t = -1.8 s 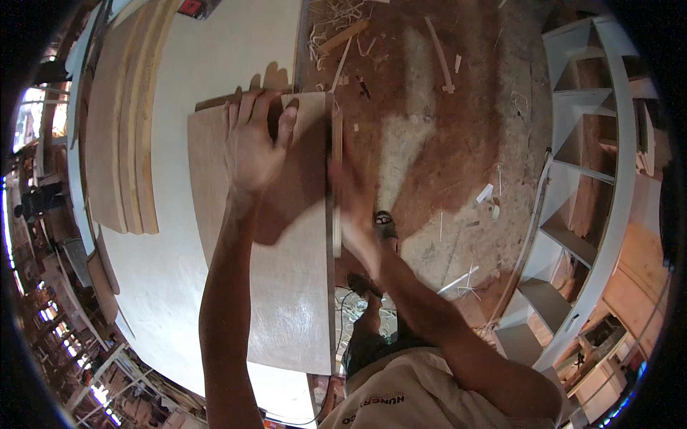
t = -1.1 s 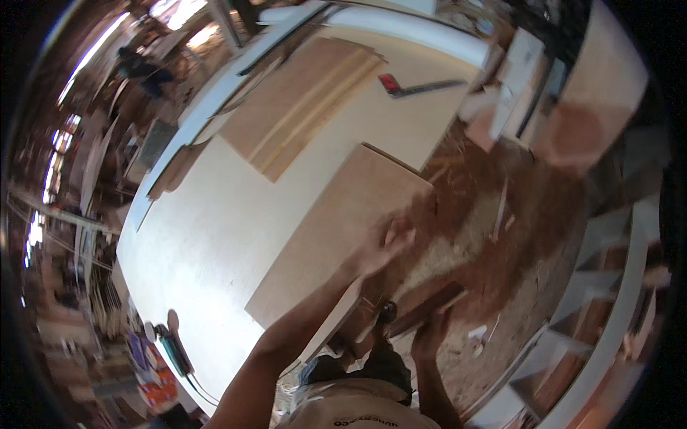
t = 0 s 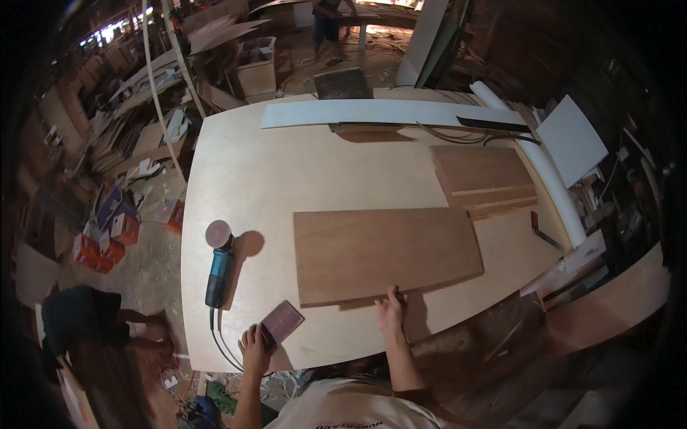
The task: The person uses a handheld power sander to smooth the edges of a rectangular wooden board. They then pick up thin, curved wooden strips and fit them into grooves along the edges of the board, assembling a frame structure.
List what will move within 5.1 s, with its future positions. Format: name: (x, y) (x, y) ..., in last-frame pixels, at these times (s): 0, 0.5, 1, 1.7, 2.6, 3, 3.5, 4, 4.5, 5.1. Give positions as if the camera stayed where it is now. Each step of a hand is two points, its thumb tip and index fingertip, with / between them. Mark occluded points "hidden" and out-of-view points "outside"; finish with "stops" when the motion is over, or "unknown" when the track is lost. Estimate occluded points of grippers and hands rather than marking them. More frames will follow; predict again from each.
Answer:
small rectangular wooden board: (386, 254) (346, 201) (354, 185) stops
dark red sanding block: (279, 324) (276, 340) stops
try square with red handle: (538, 231) (538, 231) (538, 231) (544, 225) (549, 207) stops
long rectangular wooden board: (480, 169) (480, 169) (480, 169) (480, 169) (497, 222) (499, 268) stops
thin brown edging strip: hidden hidden hidden hidden hidden hidden hidden hidden (486, 126) (512, 103)
left hand: (275, 348)/(258, 325) (274, 362)/(256, 341) (354, 293)/(345, 264) (451, 213)/(433, 205) (468, 254)/(448, 258) (469, 308)/(447, 307) (506, 265)/(495, 251) (525, 295)/(513, 293) (519, 314)/(507, 317) (516, 324)/(505, 329)
right hand: (392, 288)/(395, 287) (331, 222)/(332, 223) (473, 278)/(470, 278) (540, 235)/(543, 224) (540, 228)/(540, 231) (545, 269)/(544, 271) (531, 176)/(529, 173) (462, 121)/(457, 120) (454, 119)/(453, 114) (521, 77)/(524, 71)

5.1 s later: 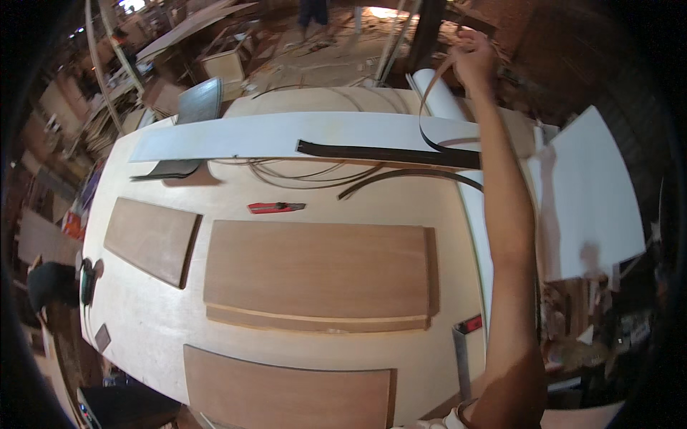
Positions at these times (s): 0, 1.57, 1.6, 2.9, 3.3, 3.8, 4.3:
thin brown edging strip: (423, 107) outside outside (284, 403) (283, 404) (279, 402) (289, 401)
left hand: outside (202, 407)/(199, 396) (203, 405)/(199, 394) (194, 381)/(193, 377) (194, 385)/(194, 381) (193, 379)/(194, 376) (192, 379)/(193, 376)
right hand: (453, 46)/(460, 30) outside outside (397, 402)/(404, 397) (400, 401)/(407, 397) (392, 403)/(400, 399) (394, 400)/(400, 396)

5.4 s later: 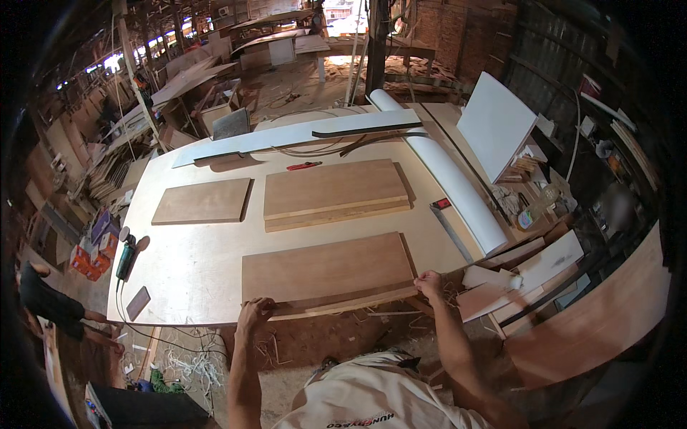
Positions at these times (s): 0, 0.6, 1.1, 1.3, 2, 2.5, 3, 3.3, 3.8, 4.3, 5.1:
thin brown edging strip: (343, 298) (344, 297) (347, 299) (345, 300) (342, 298) (342, 300) (340, 290) (334, 307) (315, 314) (326, 299) (309, 193)
long dark edging strip: (464, 156) (464, 156) (464, 156) (464, 156) (464, 156) (464, 156) (464, 156) (464, 156) (464, 156) (464, 156) (480, 137)
left hand: (274, 311)/(275, 302) (275, 314)/(275, 306) (276, 314)/(276, 306) (275, 315)/(275, 307) (277, 316)/(278, 304) (275, 315)/(277, 305) (269, 312)/(267, 307) (258, 315)/(255, 312) (240, 332)/(237, 325) (239, 337)/(239, 334) (295, 269)/(290, 266)
right hand: (415, 280)/(420, 278) (418, 280)/(423, 279) (417, 280)/(420, 279) (415, 279)/(417, 278) (419, 275)/(420, 272) (420, 278)/(421, 275) (414, 280)/(414, 274) (412, 288)/(411, 284) (388, 301)/(386, 293) (384, 285)/(390, 266) (504, 219)/(508, 213)

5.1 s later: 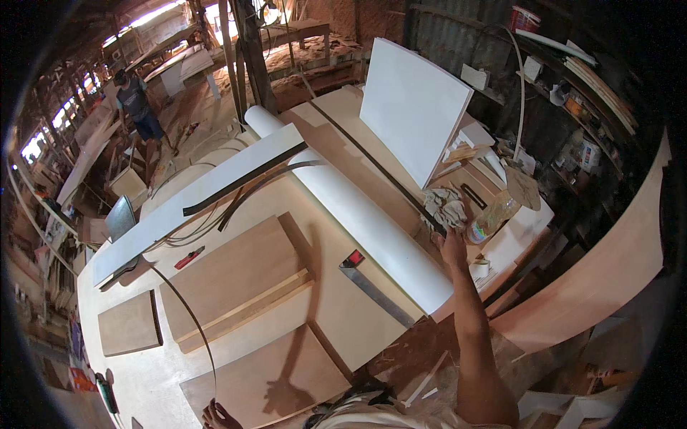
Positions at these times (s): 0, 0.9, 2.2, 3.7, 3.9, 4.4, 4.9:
thin brown edging strip: (193, 316) (213, 342) (295, 183) stops
long dark edging strip: (376, 163) (369, 183) (323, 210) outside outside (241, 416) (232, 418)
left hand: (219, 404)/(214, 400) (229, 400)/(229, 400) (384, 265)/(395, 256) outside outside outside outside/(161, 428)
right hand: (443, 236)/(447, 225) (451, 229)/(449, 224) (392, 324)/(393, 306) (321, 357)/(311, 337) (324, 383)/(318, 362) (333, 375)/(334, 355) (343, 365)/(343, 335)

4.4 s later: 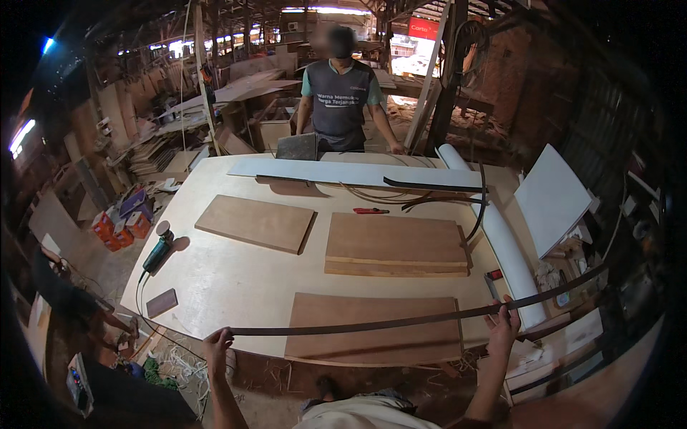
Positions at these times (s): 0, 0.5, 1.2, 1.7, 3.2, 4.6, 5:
long dark edging strip: (419, 320) (415, 323) (418, 327) (396, 304) (422, 390) hidden hidden
left hand: (226, 330)/(229, 329) (209, 319)/(210, 316) (203, 315)/(203, 313) (188, 298)/(194, 302) (236, 320)/(240, 318) (400, 409)/(399, 406) (383, 401)/(379, 400)
right hand: (506, 305)/(506, 296) (523, 292)/(522, 280) (505, 300)/(502, 295) (519, 273)/(516, 273) (554, 333)/(546, 326) (470, 322)/(466, 310) (461, 340)/(459, 331)

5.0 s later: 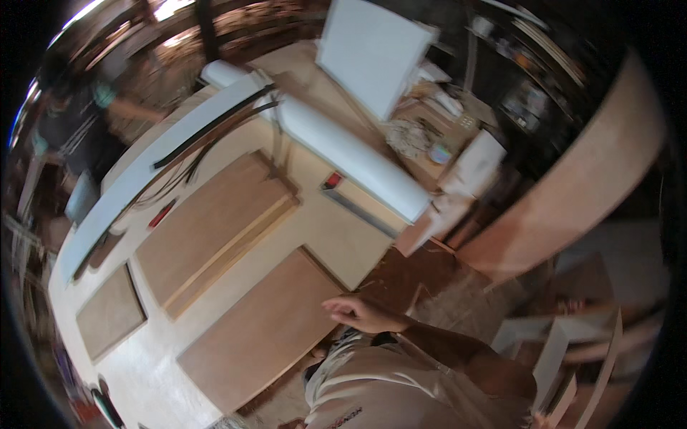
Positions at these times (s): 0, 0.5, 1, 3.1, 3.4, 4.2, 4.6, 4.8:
thin brown edging strip: (278, 123) (278, 123) (278, 123) (284, 145) (278, 168) (280, 292) (279, 343) (277, 340)
long dark edging strip: hidden (401, 143) (396, 112) (335, 99) stops
thin brown edging strip: (222, 131) (222, 131) (222, 131) (244, 130) (266, 145) (247, 167) (239, 184) (242, 193)
left hand: (312, 419)/(313, 408) (323, 374)/(318, 370) (327, 352)/(323, 344) (328, 348)/(319, 343) (279, 244)/(280, 238) (265, 284)/(258, 277) (258, 346)/(253, 333) (260, 339)/(255, 328)
right hand: (335, 315)/(327, 302) (413, 250)/(410, 245) (449, 183)/(442, 187) (300, 157)/(291, 155) (330, 191)/(320, 183) (258, 193)/(268, 183) (276, 192)/(267, 186) (284, 202)/(273, 194)

